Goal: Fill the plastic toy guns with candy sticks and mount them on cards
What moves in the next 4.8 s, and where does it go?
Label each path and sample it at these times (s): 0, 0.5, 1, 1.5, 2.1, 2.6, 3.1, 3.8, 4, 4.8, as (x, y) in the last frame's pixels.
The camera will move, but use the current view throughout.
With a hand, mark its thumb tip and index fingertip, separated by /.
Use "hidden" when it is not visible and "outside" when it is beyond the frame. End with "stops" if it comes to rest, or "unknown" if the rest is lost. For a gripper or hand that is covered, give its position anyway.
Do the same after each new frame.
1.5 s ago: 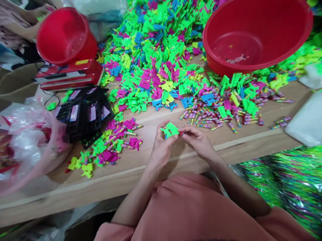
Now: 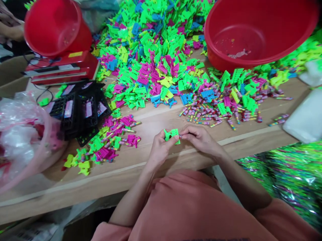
green plastic toy gun: (172, 136) (167, 136) (142, 144) (112, 153) stops
green plastic toy gun: hidden hidden hidden hidden hidden (159, 111) (164, 128) (163, 130) (163, 131) (167, 138)
candy stick: hidden hidden hidden (203, 127) (184, 123) (184, 127) (178, 132) (176, 135) (177, 137) (177, 140)
left hand: (179, 136)/(174, 136) (179, 137)/(173, 136) (105, 125)/(79, 112) (165, 97)/(163, 93) (164, 102)/(159, 101) (162, 116)/(155, 105) (173, 130)/(165, 128) (172, 129)/(164, 128) (173, 130)/(164, 129) (172, 131)/(166, 132)
right hand: (181, 136)/(180, 139) (179, 136)/(175, 139) (204, 125)/(203, 122) (199, 127)/(200, 128) (184, 126)/(180, 120) (184, 129)/(181, 126) (179, 134)/(174, 130) (177, 136)/(171, 133) (179, 136)/(170, 135) (177, 140)/(170, 138)

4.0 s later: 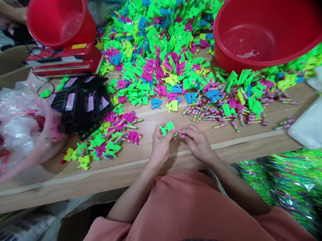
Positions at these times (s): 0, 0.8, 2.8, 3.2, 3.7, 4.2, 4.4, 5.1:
green plastic toy gun: (167, 129) (170, 135) (102, 137) stops
yellow plastic toy gun: (172, 105) (172, 105) (172, 105) (173, 108) (182, 127) (178, 128) (175, 127) (178, 133)
candy stick: hidden hidden hidden (209, 124) (191, 130) (190, 132) (188, 133) (187, 134)
left hand: (177, 128)/(168, 126) (176, 129)/(169, 130) (156, 108)/(150, 103) (173, 113)/(170, 110) (187, 133)/(179, 126) (185, 131)/(176, 122) (181, 128)/(171, 126) (184, 131)/(177, 131)
right hand: (182, 135)/(174, 133) (180, 139)/(173, 136) (217, 125)/(216, 127) (205, 126)/(205, 121) (189, 132)/(187, 129) (193, 133)/(184, 129) (189, 136)/(183, 128) (187, 135)/(182, 130)

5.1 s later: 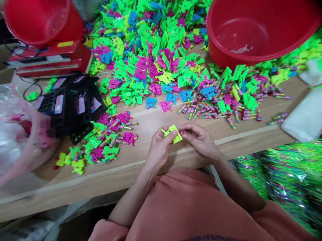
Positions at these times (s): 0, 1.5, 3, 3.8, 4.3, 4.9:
yellow plastic toy gun: (173, 134) hidden (102, 134) stops
pink plastic toy gun: (166, 106) (166, 106) (169, 127) (170, 130) (167, 129) (78, 139)
candy stick: hidden (229, 121) (180, 127) (181, 131) (177, 130) hidden
left hand: (179, 131)/(172, 131) (123, 115)/(119, 111) (176, 128)/(171, 123) (178, 129)/(171, 126) (175, 128)/(170, 129) (147, 106)/(146, 104)
right hand: (182, 135)/(178, 130) (225, 121)/(226, 121) (182, 128)/(177, 124) (181, 132)/(176, 128) (178, 132)/(173, 130) (193, 120)/(193, 118)

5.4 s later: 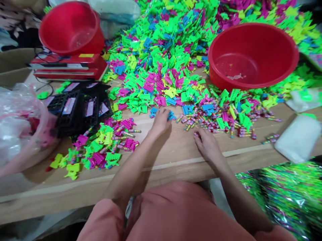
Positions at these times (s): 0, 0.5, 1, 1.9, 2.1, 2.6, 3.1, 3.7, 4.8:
blue plastic toy gun: (171, 116) (178, 132) (176, 137) (177, 144) (176, 144) (173, 141) (170, 141) (169, 142) (166, 147)
candy stick: (197, 135) (186, 130) (185, 136) (183, 145) (183, 144) (183, 143) (181, 146) (180, 146) hidden
left hand: (170, 121)/(172, 114) (179, 136)/(179, 134) (183, 138)/(175, 133) (183, 146)/(177, 143) (181, 145)/(176, 143) (178, 140)/(170, 138) (174, 138)/(168, 135) (174, 139)/(168, 136) unknown
right hand: (196, 136)/(193, 132) (186, 132)/(182, 129) (185, 138)/(181, 135) (184, 144)/(181, 147) (183, 145)/(180, 148) (183, 146)/(179, 144) (181, 147)/(176, 144) (181, 148)/(176, 147) (174, 149)/(170, 147)

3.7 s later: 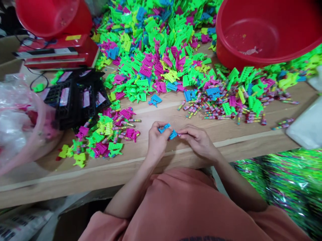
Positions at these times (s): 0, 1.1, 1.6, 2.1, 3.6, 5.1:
blue plastic toy gun: (168, 131) (161, 137) (153, 134) (72, 146) stops
blue plastic toy gun: (155, 100) (155, 100) (155, 100) (155, 100) (171, 121) (171, 136)
candy stick: (180, 135) hidden (171, 131) hidden hidden hidden
candy stick: hidden hidden hidden hidden (184, 126) (182, 141)
right hand: (181, 137)/(175, 136) (174, 138)/(170, 135) (179, 136)/(174, 128) (205, 121)/(205, 122) (182, 130)/(180, 120) (180, 143)/(174, 142)

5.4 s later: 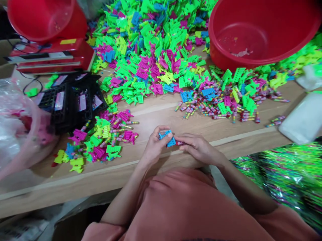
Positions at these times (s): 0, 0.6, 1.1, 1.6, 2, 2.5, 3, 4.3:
blue plastic toy gun: (168, 138) (168, 144) (169, 145) (170, 160) (172, 160) (157, 151) (81, 146) (81, 146)
candy stick: (179, 143) (179, 149) (179, 149) (178, 162) (179, 160) (169, 149) hidden hidden
left hand: (175, 135)/(169, 131) (176, 139)/(170, 138) (175, 140)/(170, 139) (175, 155)/(171, 155) (176, 156)/(173, 154) (161, 147)/(155, 144) (115, 109)/(106, 101) (180, 121)/(172, 119)
right hand: (179, 147)/(171, 140) (181, 149)/(170, 148) (180, 150)/(171, 149) (182, 166)/(173, 166) (180, 165)/(170, 158) (176, 153)/(167, 144) (215, 116)/(213, 116) (183, 126)/(178, 121)

